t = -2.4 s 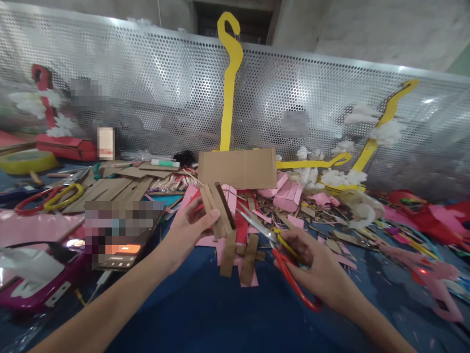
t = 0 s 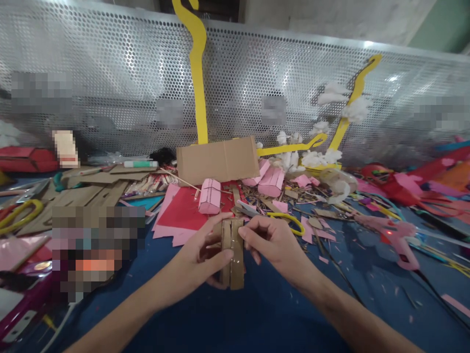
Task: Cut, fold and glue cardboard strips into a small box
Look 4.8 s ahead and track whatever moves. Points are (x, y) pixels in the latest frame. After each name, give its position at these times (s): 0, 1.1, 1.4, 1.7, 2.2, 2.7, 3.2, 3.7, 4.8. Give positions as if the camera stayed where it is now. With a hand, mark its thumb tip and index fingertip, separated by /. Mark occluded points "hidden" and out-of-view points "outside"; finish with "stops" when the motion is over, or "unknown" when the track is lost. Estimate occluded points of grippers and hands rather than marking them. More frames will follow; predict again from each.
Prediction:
small brown cardboard box: (229, 252) (226, 244) (219, 237) (224, 246) (225, 252) (230, 249) (231, 253) (230, 251) (220, 248)
brown cardboard strip: (237, 255) (258, 244) (244, 238) hidden hidden hidden hidden hidden (228, 228)
left hand: (234, 249)/(233, 215) (227, 236)/(222, 212) (223, 228)/(218, 215) (236, 252)/(229, 221) (227, 245)/(231, 222) (226, 239)/(225, 227) (227, 238)/(228, 229) (225, 239)/(225, 231) (213, 220)/(214, 217)
right hand: (238, 229)/(247, 246) (251, 216)/(257, 229) (249, 221)/(246, 220) (231, 240)/(230, 249) (231, 242)/(237, 255) (235, 239)/(238, 246) (237, 241)/(238, 249) (239, 241)/(237, 252) (234, 261)/(222, 265)

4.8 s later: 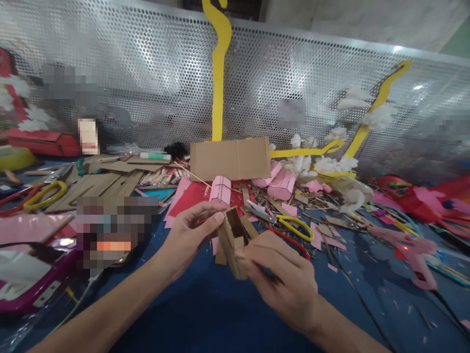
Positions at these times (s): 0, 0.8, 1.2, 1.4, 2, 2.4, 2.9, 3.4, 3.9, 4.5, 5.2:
small brown cardboard box: (234, 243) (230, 241) (225, 232) (220, 220) (223, 223) (224, 224) (218, 214) (212, 218) (232, 221) (230, 223) (218, 201)
narrow cardboard strip: hidden (248, 234) (242, 242) (246, 259) (257, 271) (257, 246) (260, 225) (249, 220) (242, 243) (264, 208) hidden
left hand: (227, 215)/(228, 212) (238, 227)/(237, 218) (230, 218)/(226, 209) (223, 209)/(220, 204) (224, 211)/(224, 203) (226, 211)/(223, 200) (217, 203)/(219, 194) (222, 217)/(226, 201) (234, 236)/(235, 239) (229, 232)/(233, 216) (208, 206)/(216, 197)
right hand: (248, 256)/(238, 259) (238, 242)/(240, 244) (238, 246)/(240, 251) (236, 250)/(236, 248) (232, 254)/(234, 263) (230, 252)/(231, 261) (246, 229)/(247, 244) (237, 238)/(241, 262) (235, 247)/(240, 262) (266, 210)/(267, 213) (253, 233)/(250, 235)

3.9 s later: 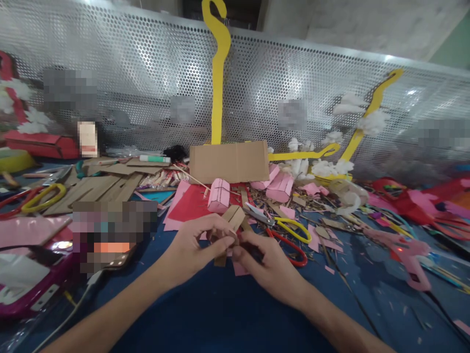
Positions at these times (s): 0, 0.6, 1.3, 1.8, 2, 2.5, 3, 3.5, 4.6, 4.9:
small brown cardboard box: (231, 224) (229, 226) (217, 204) (218, 211) (220, 214) (212, 211) (227, 225) (232, 241) stops
brown cardboard strip: (249, 234) (249, 234) (249, 230) (250, 228) (261, 233) (240, 239) (252, 230) (245, 245) stops
narrow cardboard strip: (241, 245) (263, 210) hidden hidden hidden hidden hidden hidden hidden hidden
left hand: (233, 238)/(234, 241) (228, 235)/(232, 219) (208, 208)/(215, 200) (216, 212)/(223, 206) (218, 211)/(224, 208) (211, 205)/(216, 202) (229, 224)/(233, 210) (238, 240)/(240, 218) (241, 246)/(240, 222) (243, 249)/(246, 225)
right hand: (234, 249)/(238, 264) (264, 213)/(265, 215) (252, 236)/(248, 237) (254, 227)/(257, 234) (261, 215)/(259, 226) (258, 237)/(250, 225) (254, 226)/(249, 221) (247, 235)/(247, 236) (246, 236)/(248, 237) (242, 240)/(247, 244)

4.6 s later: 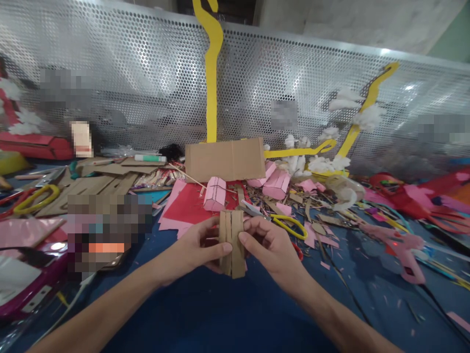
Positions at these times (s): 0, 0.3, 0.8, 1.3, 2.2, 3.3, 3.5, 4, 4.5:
small brown cardboard box: (228, 242) (229, 240) (228, 242) (228, 242) (237, 239) (230, 236) (227, 229) stops
brown cardboard strip: (238, 245) (235, 244) (230, 250) (229, 251) (241, 251) (247, 252) (258, 235) (249, 222) (249, 222)
left hand: (235, 244)/(235, 219) (236, 247)/(241, 223) (234, 239)/(233, 218) (232, 229)/(240, 219) (232, 244)/(235, 218) (230, 236)/(228, 214) (226, 225)/(220, 209) (231, 242)/(225, 224) (228, 243)/(224, 224)
right hand: (240, 233)/(242, 235) (236, 237)/(241, 242) (237, 235)/(242, 252) (238, 233)/(250, 258) (242, 241)/(249, 254) (254, 224)/(253, 241) (260, 215)/(258, 207) (245, 239)/(241, 245) (245, 241)/(243, 251)

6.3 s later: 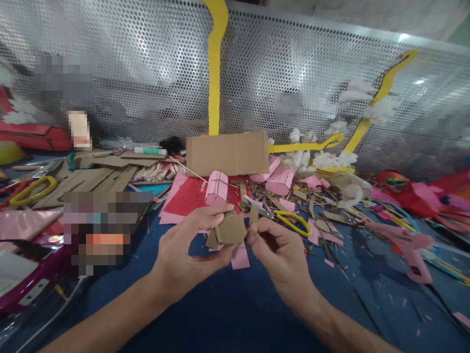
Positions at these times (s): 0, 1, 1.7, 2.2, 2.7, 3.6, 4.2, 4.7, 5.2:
small brown cardboard box: (231, 230) (228, 231) (230, 237) (235, 244) (235, 244) (233, 239) (233, 237) (233, 240) (234, 243)
left hand: (229, 240)/(220, 220) (231, 239)/(219, 225) (233, 241)/(221, 227) (236, 245)/(223, 229) (235, 241)/(224, 227) (234, 243)/(223, 228) stops

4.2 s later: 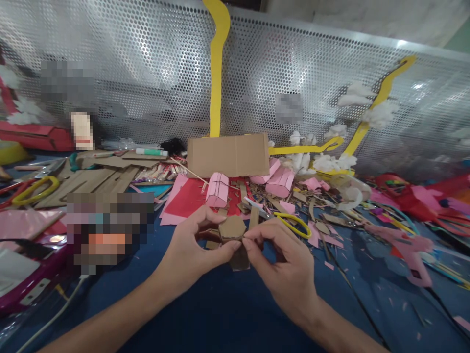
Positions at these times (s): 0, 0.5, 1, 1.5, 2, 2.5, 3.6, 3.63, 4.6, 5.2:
small brown cardboard box: (234, 238) (234, 241) (235, 244) (236, 260) (236, 257) (235, 245) (234, 236) (234, 237) (236, 233) (233, 223)
left hand: (238, 243)/(222, 230) (237, 243)/(222, 229) (237, 246)/(223, 232) (241, 248)/(224, 236) (236, 239)/(223, 230) (237, 243)/(224, 228) (233, 229)/(228, 210) (234, 231)/(230, 211) (238, 240)/(235, 214) (229, 232)/(225, 206)
right hand: (250, 239)/(249, 247) (251, 237)/(250, 244) (248, 243)/(249, 253) (249, 245)/(250, 258) (248, 243)/(248, 245) (251, 241)/(246, 251) (250, 238)/(242, 236) (248, 239)/(241, 239) (251, 240)/(249, 253) (267, 222)/(266, 244)

